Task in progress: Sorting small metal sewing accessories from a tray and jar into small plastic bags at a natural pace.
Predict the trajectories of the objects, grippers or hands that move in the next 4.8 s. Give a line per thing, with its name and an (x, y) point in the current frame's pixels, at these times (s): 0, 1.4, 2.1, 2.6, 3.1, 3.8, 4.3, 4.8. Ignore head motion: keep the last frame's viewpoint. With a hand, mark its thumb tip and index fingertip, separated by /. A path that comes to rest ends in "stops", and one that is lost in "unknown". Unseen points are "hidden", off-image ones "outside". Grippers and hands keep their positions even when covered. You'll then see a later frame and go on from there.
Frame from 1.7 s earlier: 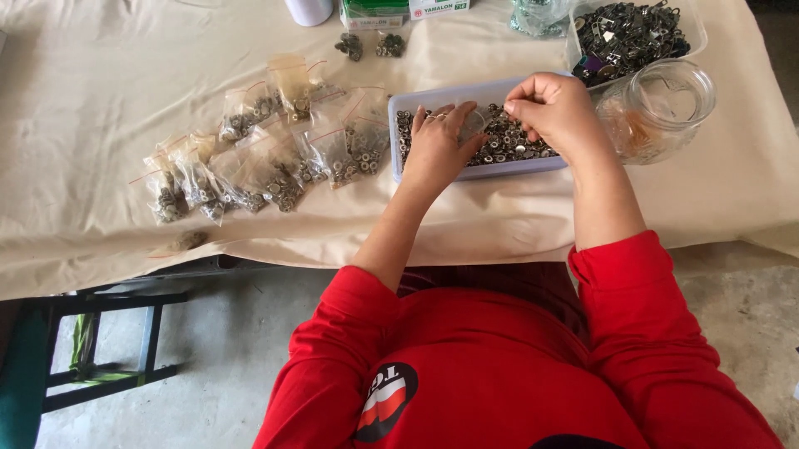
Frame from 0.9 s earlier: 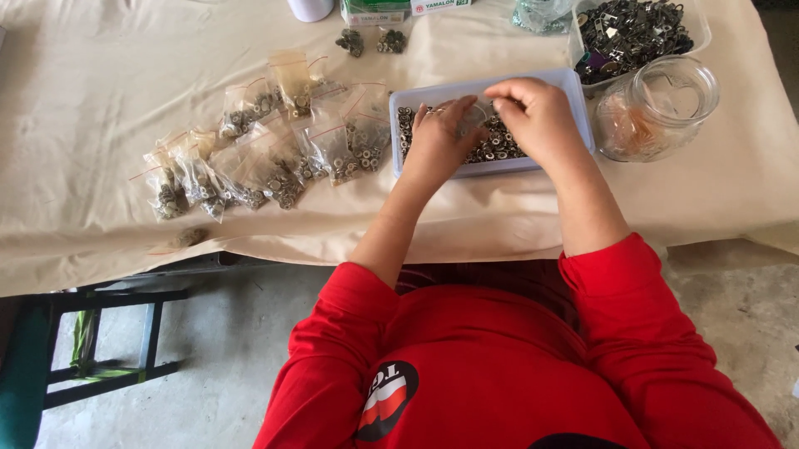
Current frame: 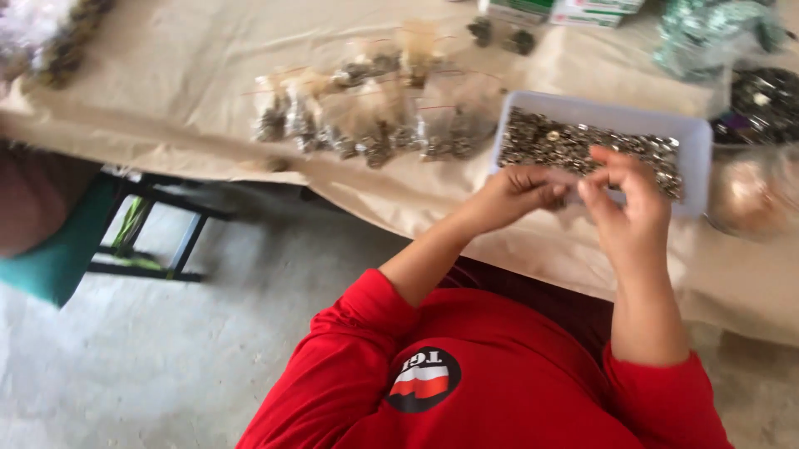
small clear zip bag of metal snaps: (566, 193) (335, 83) (351, 82) stops
small clear zip bag with red seal: hidden hidden hidden hidden outside (603, 200) (579, 223) (568, 217)
left hand: (562, 193)/(580, 185) (321, 75)/(319, 49) (454, 209)/(427, 154) (479, 224)/(454, 175) (516, 224)/(492, 162) (608, 230)/(615, 171) (587, 252)/(607, 210) (567, 242)/(586, 194)
right hand: (585, 181)/(591, 184) (593, 248)/(594, 240) (697, 241)/(714, 220) (793, 157)/(795, 175) outside (613, 197)/(617, 191) (582, 242)/(582, 242) (571, 231)/(569, 228)

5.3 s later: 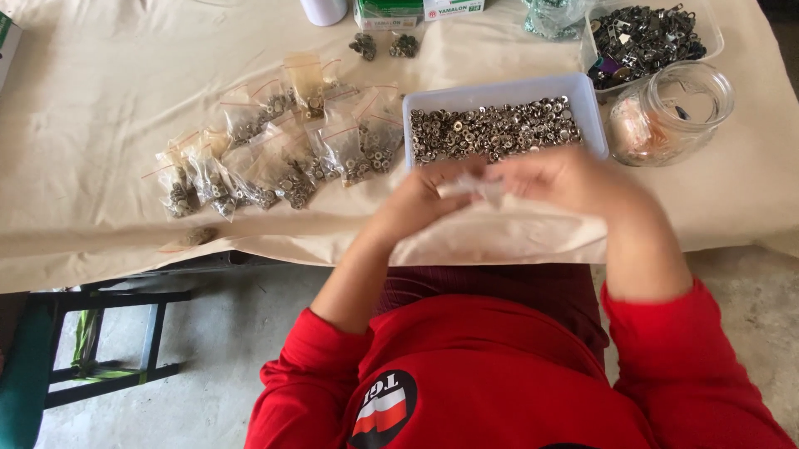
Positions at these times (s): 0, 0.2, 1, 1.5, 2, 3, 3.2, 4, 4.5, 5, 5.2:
small clear zip bag with red seal: (477, 188) (447, 119) (469, 114) (466, 118) (479, 116) (478, 119) (479, 118) (472, 116) (474, 117) stops
left hand: (481, 197)/(489, 168) (467, 133)/(456, 88) (484, 123)/(473, 80) (482, 130)/(467, 86) (490, 133)/(478, 78) (491, 135)/(476, 76) stops
right hand: (516, 186)/(497, 191) (500, 135)/(493, 119) (514, 115)/(512, 108) (526, 103)/(521, 95) (508, 105)/(502, 92) (514, 86)/(495, 75) (502, 94)/(478, 88) (526, 101)/(523, 92) (533, 109)/(530, 85) (512, 96)/(505, 85) (503, 100)/(487, 91)

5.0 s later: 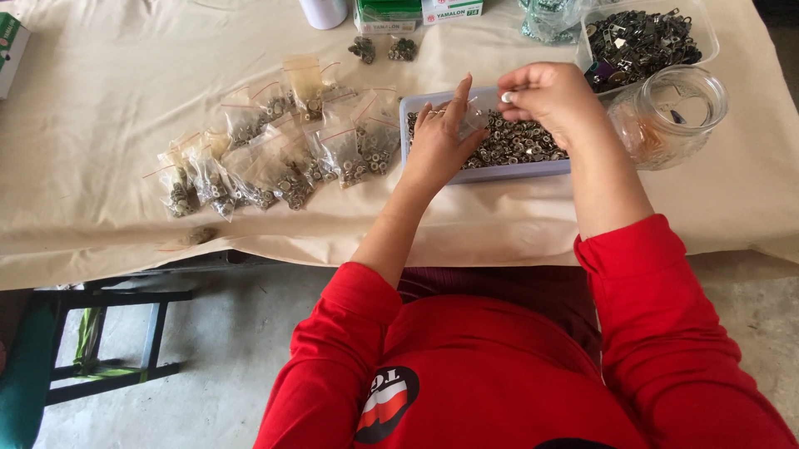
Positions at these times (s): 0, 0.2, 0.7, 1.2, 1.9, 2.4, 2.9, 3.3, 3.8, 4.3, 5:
handful of small metal snaps: hidden hidden hidden hidden hidden hidden hidden hidden (515, 122) (534, 120) (527, 115)
right hand: (507, 98)/(500, 87) (497, 101)/(482, 93) (509, 92)/(501, 79) (498, 92)/(487, 79) (491, 108)/(465, 86) (512, 86)/(506, 74) (498, 105)/(469, 87) (498, 151)/(502, 121) (507, 120)/(506, 115) (523, 100)/(524, 94) (506, 94)/(505, 94)

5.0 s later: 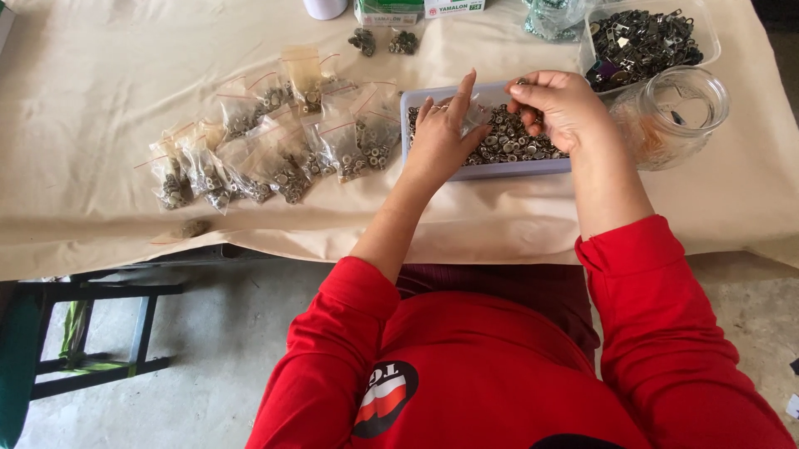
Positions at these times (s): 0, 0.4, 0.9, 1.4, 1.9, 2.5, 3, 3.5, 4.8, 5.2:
handful of small metal snaps: (531, 112) (511, 115) (522, 114) (514, 98) (509, 88) hidden hidden hidden hidden hidden
right hand: (510, 90)/(509, 90) (490, 100)/(483, 93) (508, 89)/(503, 75) (504, 77)/(501, 65) (508, 84)/(505, 69) (510, 79)/(505, 65) (502, 117)/(493, 103) (505, 141)/(502, 131) (485, 101)/(480, 90) (493, 98)/(494, 92)

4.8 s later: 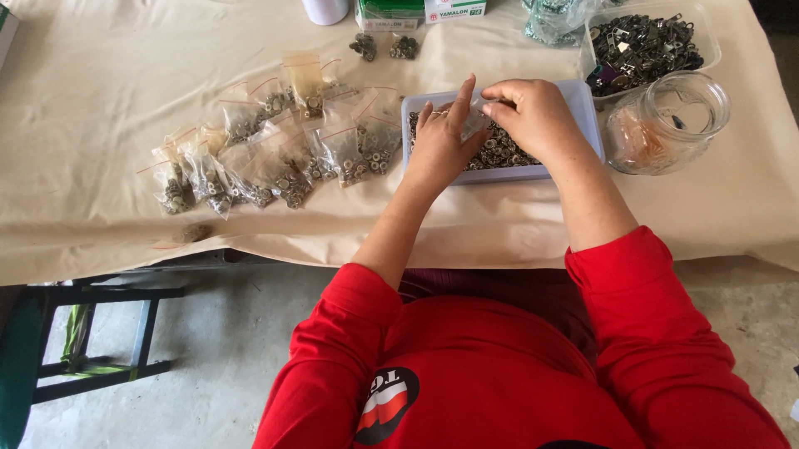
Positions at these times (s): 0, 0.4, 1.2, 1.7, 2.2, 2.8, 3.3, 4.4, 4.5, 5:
right hand: (486, 107)/(481, 95) (494, 103)/(495, 98) (514, 122)/(512, 120) (491, 103)/(490, 101) (498, 92)/(496, 88) (495, 102)/(481, 91) (501, 106)/(501, 111) (499, 97)/(500, 103) (503, 91)/(506, 97) (496, 159)/(492, 143)

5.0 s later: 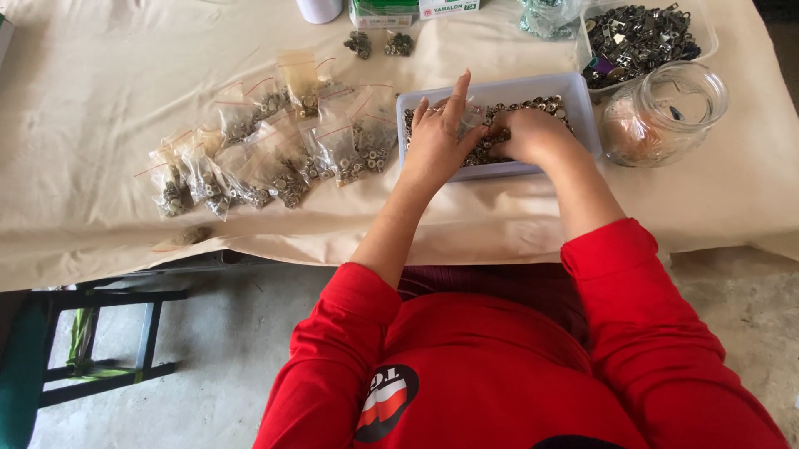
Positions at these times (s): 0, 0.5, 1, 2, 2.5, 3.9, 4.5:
small clear zip bag with red seal: (471, 116) (463, 116) (469, 117) (473, 149) (463, 186) (256, 168) (266, 153)
left hand: (480, 130)/(465, 74) (478, 127)/(453, 69) (483, 132)/(465, 73) (460, 127)/(459, 83) (471, 200)/(481, 162) (311, 164)/(282, 139) (326, 185)/(278, 147)
right hand: (493, 155)/(489, 139) (499, 90)/(499, 88) (486, 100)/(488, 99) (505, 116)/(500, 96) (472, 155)/(481, 154) (520, 237)/(516, 233) (520, 235)/(516, 231)

